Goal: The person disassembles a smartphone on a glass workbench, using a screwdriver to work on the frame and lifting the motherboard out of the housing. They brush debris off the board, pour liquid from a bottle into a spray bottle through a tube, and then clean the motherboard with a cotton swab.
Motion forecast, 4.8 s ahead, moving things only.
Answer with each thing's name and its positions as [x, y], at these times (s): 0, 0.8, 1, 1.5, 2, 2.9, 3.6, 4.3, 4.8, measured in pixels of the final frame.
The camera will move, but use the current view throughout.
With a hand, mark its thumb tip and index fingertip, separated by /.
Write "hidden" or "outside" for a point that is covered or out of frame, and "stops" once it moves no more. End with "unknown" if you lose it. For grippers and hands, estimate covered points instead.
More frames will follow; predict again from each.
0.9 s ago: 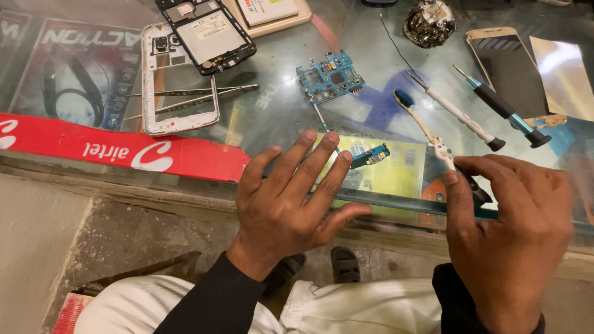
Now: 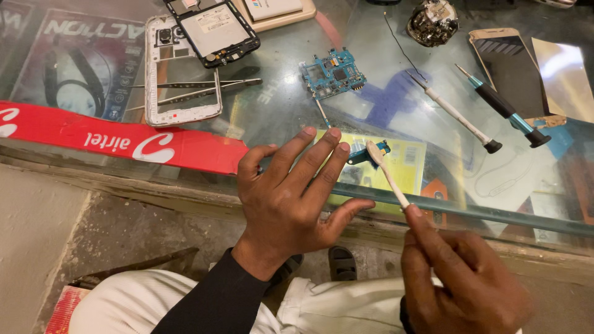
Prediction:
white toothbrush with blue bristles: [397, 192] [395, 188] [385, 192] [377, 192] [376, 203] [397, 188] [371, 187] [389, 198] [400, 193]
blue smartphone motherboard: [332, 78] [333, 79] [343, 79] [333, 81] [350, 83] [343, 83] [341, 83] [334, 81] [327, 82]
left hand: [370, 199]/[342, 146] [367, 197]/[343, 150] [368, 199]/[348, 156] [366, 196]/[346, 157] [366, 197]/[346, 160] [367, 201]/[347, 169] stops
right hand: [409, 241]/[404, 215] [401, 235]/[407, 202] [401, 243]/[403, 208] [391, 234]/[397, 204] [397, 234]/[399, 214] [403, 223]/[409, 201] [382, 220]/[392, 197] [407, 242]/[408, 215] [418, 243]/[417, 234]

